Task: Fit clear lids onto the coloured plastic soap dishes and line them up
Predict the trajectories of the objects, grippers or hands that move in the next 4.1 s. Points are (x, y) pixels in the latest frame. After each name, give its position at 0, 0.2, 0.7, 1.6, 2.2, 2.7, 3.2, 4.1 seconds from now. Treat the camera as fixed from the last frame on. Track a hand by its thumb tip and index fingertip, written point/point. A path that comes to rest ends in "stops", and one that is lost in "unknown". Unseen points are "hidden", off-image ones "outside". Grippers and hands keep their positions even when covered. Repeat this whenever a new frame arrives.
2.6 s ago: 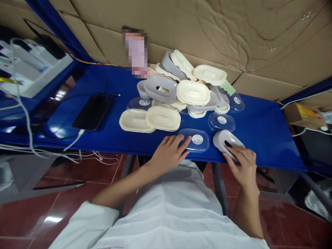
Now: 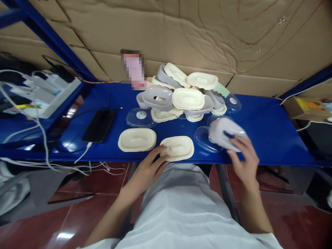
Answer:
clear lid with sticker: (206, 139) (206, 139) (206, 139) (182, 147) (185, 147) (244, 148) (255, 126) (255, 126)
grey soap dish: (227, 133) (180, 148) (176, 147) (181, 150) (185, 150) (243, 150) (255, 128) (255, 128)
cream oval tray: (137, 140) (137, 140) (137, 140) (137, 140) (137, 140) (140, 142) (178, 141) (185, 148)
clear lid with sticker: (216, 120) (216, 120) (216, 120) (216, 120) (216, 120) (216, 120) (216, 120) (207, 130)
left hand: (165, 162)/(170, 157) (165, 160)/(168, 151) (167, 161)/(171, 155) (174, 161)/(173, 144) (174, 160)/(175, 145) (140, 156)/(142, 150) (169, 153)/(178, 145) (164, 149)/(171, 141)
right hand: (228, 151)/(230, 140) (190, 161)/(186, 151) (186, 160)/(178, 150) (190, 162)/(183, 152) (192, 161)/(187, 149) (243, 161)/(254, 150) (224, 137)/(227, 123) (207, 140)/(204, 130)

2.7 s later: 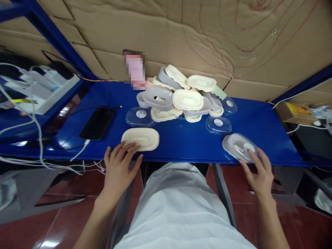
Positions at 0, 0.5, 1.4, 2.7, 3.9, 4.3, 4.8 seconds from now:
clear lid with sticker: (240, 147) (251, 127) (251, 127) (251, 127) (251, 127) (251, 127) (250, 116)
grey soap dish: (239, 149) (250, 128) (250, 128) (250, 128) (250, 128) (250, 128) (249, 118)
cream oval tray: (141, 140) (178, 139) (184, 146) hidden hidden hidden hidden
clear lid with sticker: (218, 124) (218, 124) (206, 129) (210, 128) (177, 147) (181, 146) (187, 146)
grey soap dish: (158, 98) (158, 98) (158, 98) (183, 143) (179, 148) (182, 148) (187, 148)
left hand: (139, 153)/(141, 147) (168, 151)/(178, 143) (163, 147)/(170, 139) (176, 156)/(182, 150) (179, 159)/(177, 133) (178, 158)/(179, 136) (177, 157)/(181, 136)
right hand: (239, 160)/(250, 149) (221, 137)/(225, 124) (205, 139)/(203, 129) (204, 144)/(206, 129) (187, 159)/(179, 149) (205, 150)/(205, 135) unknown

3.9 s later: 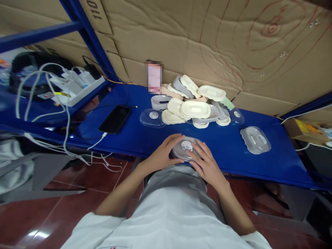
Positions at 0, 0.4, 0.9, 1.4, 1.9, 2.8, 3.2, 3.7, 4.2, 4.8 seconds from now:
clear lid with sticker: (256, 139) (256, 139) (254, 127) (253, 115) stops
grey soap dish: (255, 140) (255, 140) (254, 128) (253, 117) stops
clear lid with sticker: (186, 147) (188, 148) (192, 148) (217, 145) (231, 141) (255, 136) stops
grey soap dish: (185, 150) (188, 151) (192, 151) (216, 147) (231, 143) (254, 138) stops
clear lid with sticker: (153, 118) (153, 118) (153, 118) (153, 118) (154, 128) (184, 147) (160, 131) stops
grey soap dish: (209, 116) (209, 116) (209, 116) (209, 116) (209, 116) (200, 138) (200, 143) (195, 145) (192, 141) (191, 147)
cream oval tray: (196, 109) (196, 109) (196, 109) (196, 109) (196, 109) (196, 109) (196, 109) (207, 118) (203, 150) hidden
left hand: (184, 161)/(184, 136) (183, 160)/(186, 140) (182, 159)/(188, 139) (178, 153)/(183, 137) (153, 138)/(155, 128) (180, 156)/(185, 143) (157, 140)/(161, 131) (184, 155)/(190, 150) (181, 155)/(185, 151) (183, 157)/(186, 153)
right hand: (191, 162)/(185, 152) (210, 155)/(211, 141) unknown

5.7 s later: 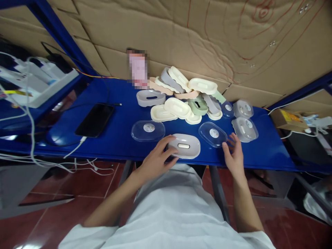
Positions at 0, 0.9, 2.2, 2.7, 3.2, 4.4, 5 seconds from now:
clear lid with sticker: (148, 131) (148, 131) (180, 143) (174, 139) (141, 123) (141, 127) (150, 128)
grey soap dish: (184, 146) (183, 149) (265, 119) stops
clear lid with sticker: (213, 134) (184, 147) (266, 117) stops
grey soap dish: (212, 104) (212, 104) (214, 106) (215, 111) (208, 133) (178, 137) (179, 137)
cream oval tray: (163, 113) (163, 113) (163, 113) (163, 113) (163, 113) (173, 147) hidden
left hand: (175, 156)/(178, 153) (176, 158)/(177, 137) (172, 152)/(177, 142) (167, 150)/(171, 138) (158, 130)/(161, 118) (147, 144)/(157, 133) (147, 138)/(146, 127)
right hand: (224, 144)/(231, 132) (191, 161)/(184, 149) (210, 115)/(215, 105) (216, 123)/(218, 114) (210, 149)/(210, 139) (188, 151)/(181, 144) (186, 150)/(188, 130)

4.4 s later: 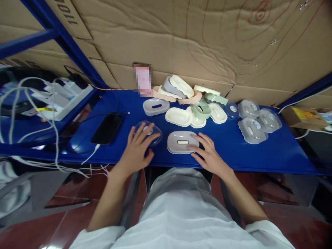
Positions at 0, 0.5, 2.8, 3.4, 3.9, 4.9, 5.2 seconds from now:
clear lid with sticker: (147, 133) (154, 134) (273, 137) stops
grey soap dish: (183, 142) (183, 142) (273, 139) stops
cream oval tray: (178, 117) (178, 117) (180, 118) (177, 128) (173, 135) hidden hidden
green soap dish: (201, 110) (201, 110) (201, 110) (194, 119) (174, 126) stops
clear lid with sticker: hidden hidden hidden hidden hidden (166, 84) (167, 101)
cream oval tray: (166, 92) (166, 92) (166, 92) (166, 92) (166, 92) (170, 96) (162, 101)
left hand: (154, 150)/(163, 139) (153, 144)/(152, 134) (178, 134)/(183, 126) (174, 136)/(178, 128) (169, 135)/(171, 123) (173, 92)/(168, 77) (162, 103)/(155, 91)
right hand: (193, 155)/(186, 148) (192, 155)/(193, 135) (226, 127)/(224, 115) (196, 129)/(192, 124) (184, 138)/(178, 130) stops

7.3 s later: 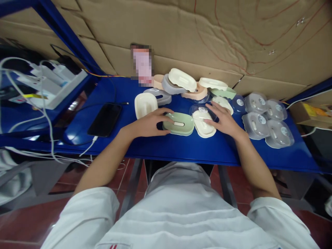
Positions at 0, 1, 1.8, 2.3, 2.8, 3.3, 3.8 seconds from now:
green soap dish: (178, 124) (183, 125) (213, 114) (264, 97) (267, 99) stops
clear lid with sticker: (201, 113) (183, 121) (214, 110) (265, 94) (268, 96) stops
cream oval tray: (204, 124) (204, 124) (204, 124) (204, 124) (211, 128) (191, 122) (191, 125)
green soap dish: (224, 92) (224, 92) (224, 92) (224, 92) (224, 92) (220, 93) (196, 115)
cream oval tray: (224, 104) (224, 104) (224, 104) (224, 104) (215, 107) stops
left hand: (170, 132)/(174, 126) (176, 133)/(180, 116) (176, 129)/(180, 108) (176, 126)/(181, 120) (191, 132)/(201, 127) (185, 131)/(186, 129) (183, 128)/(192, 117)
right hand: (204, 121)/(204, 105) (187, 135)/(183, 119) (212, 128)/(214, 110) (253, 102)/(275, 95) (212, 119)/(210, 116) (228, 96)/(227, 92) (201, 125)/(199, 120)

